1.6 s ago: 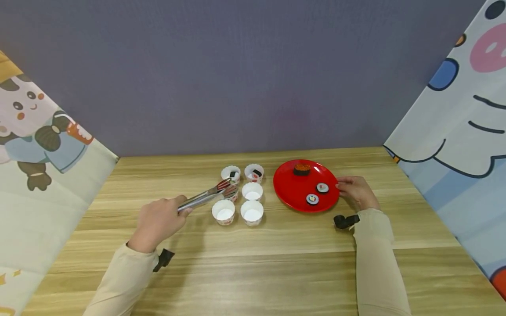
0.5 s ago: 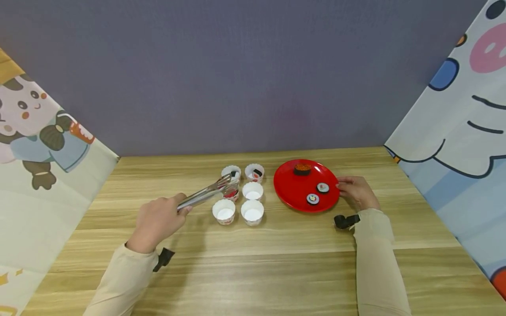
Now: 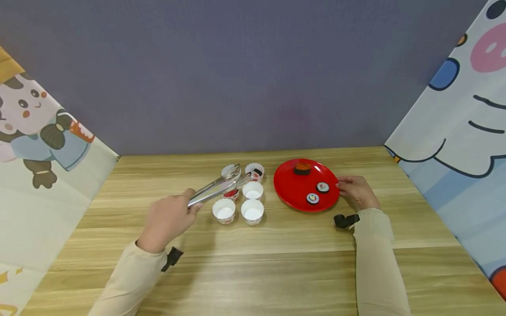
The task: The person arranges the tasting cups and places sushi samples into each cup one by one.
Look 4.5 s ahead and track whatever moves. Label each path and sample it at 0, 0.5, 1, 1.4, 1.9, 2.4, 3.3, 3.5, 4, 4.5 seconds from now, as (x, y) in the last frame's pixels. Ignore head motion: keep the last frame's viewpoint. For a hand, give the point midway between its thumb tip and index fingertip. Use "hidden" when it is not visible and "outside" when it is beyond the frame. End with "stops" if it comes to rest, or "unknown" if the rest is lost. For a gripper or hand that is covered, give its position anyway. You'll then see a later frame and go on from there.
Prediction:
metal tongs: (215, 188) (239, 191) (261, 194) (271, 196) (282, 199) (289, 199) (289, 202) (288, 202) (282, 201) (273, 198)
maki roll with yellow-green center: (313, 198) (313, 198) (313, 198) (313, 198) (313, 198) (313, 198) (312, 198) (311, 198) (305, 197) (297, 192)
left hand: (198, 203) (221, 207) (245, 208) (253, 211) (263, 212) (271, 212) (275, 213) (275, 213) (268, 211) (259, 209)

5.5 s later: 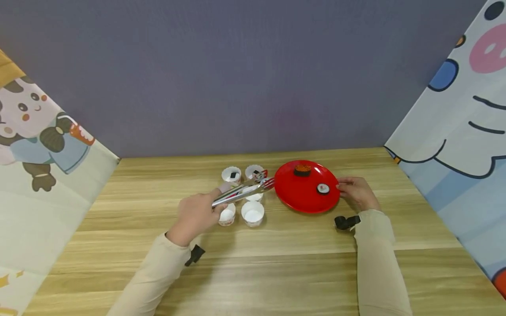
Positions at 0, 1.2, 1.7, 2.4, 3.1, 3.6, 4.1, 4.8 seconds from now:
metal tongs: (240, 191) (230, 196) (232, 196) (232, 196) (233, 193) (255, 196) (276, 197) (297, 196)
maki roll with yellow-green center: (264, 181) (254, 189) (255, 190) (254, 192) (254, 196) stops
left hand: (224, 206) (213, 210) (213, 210) (213, 209) (215, 208) (241, 208) (259, 210) (281, 209)

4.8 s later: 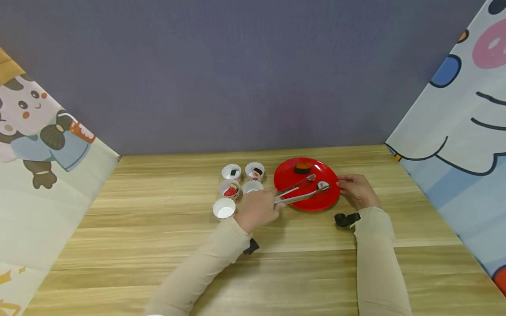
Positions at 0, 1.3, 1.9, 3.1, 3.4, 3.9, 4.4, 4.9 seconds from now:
metal tongs: (297, 193) (305, 193) (302, 194) (267, 192) (255, 191) (242, 195) (224, 199) (208, 200)
maki roll with pink center: (323, 186) (324, 186) (322, 188) (295, 186) (284, 184) (271, 188) (256, 191) (241, 192)
left hand: (281, 206) (292, 201) (288, 203) (249, 206) (239, 203) (224, 208) (205, 213) (188, 213)

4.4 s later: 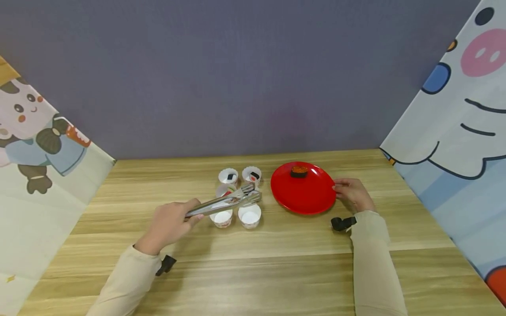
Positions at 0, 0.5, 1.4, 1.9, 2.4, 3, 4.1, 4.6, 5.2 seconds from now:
metal tongs: (221, 203) (206, 204) (190, 211) (187, 214) (190, 214) (190, 215) (201, 206) (212, 202) (230, 195)
maki roll with pink center: (253, 195) (238, 196) (223, 207) (221, 211) (223, 214) (223, 217) stops
left hand: (203, 217) (185, 217) (169, 222) (166, 224) (168, 224) (168, 226) (178, 218) (189, 215) (209, 208)

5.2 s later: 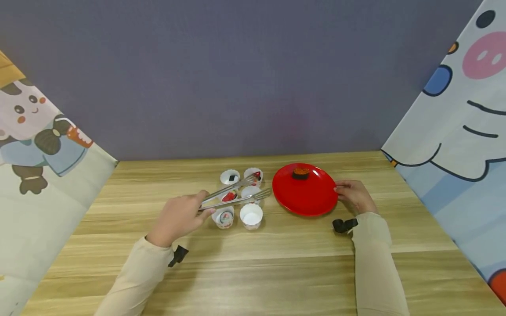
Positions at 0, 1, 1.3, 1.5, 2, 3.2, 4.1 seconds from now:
metal tongs: (232, 196) (267, 185) (278, 180) (280, 178) (284, 176) stops
left hand: (210, 209) (250, 198) (261, 190) (264, 189) (270, 187) (276, 185) (274, 183)

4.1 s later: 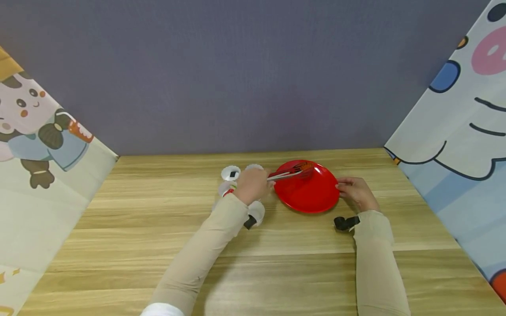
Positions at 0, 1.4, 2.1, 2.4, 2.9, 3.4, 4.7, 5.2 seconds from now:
metal tongs: (285, 174) (261, 178) (241, 185) (235, 188) (225, 197) (222, 204) stops
orange roe sushi: (305, 169) (290, 172) (273, 181) (269, 185) (258, 193) (255, 200) (257, 210) (257, 210)
left hand: (275, 180) (244, 185) (223, 193) (216, 197) (205, 207) (200, 213) stops

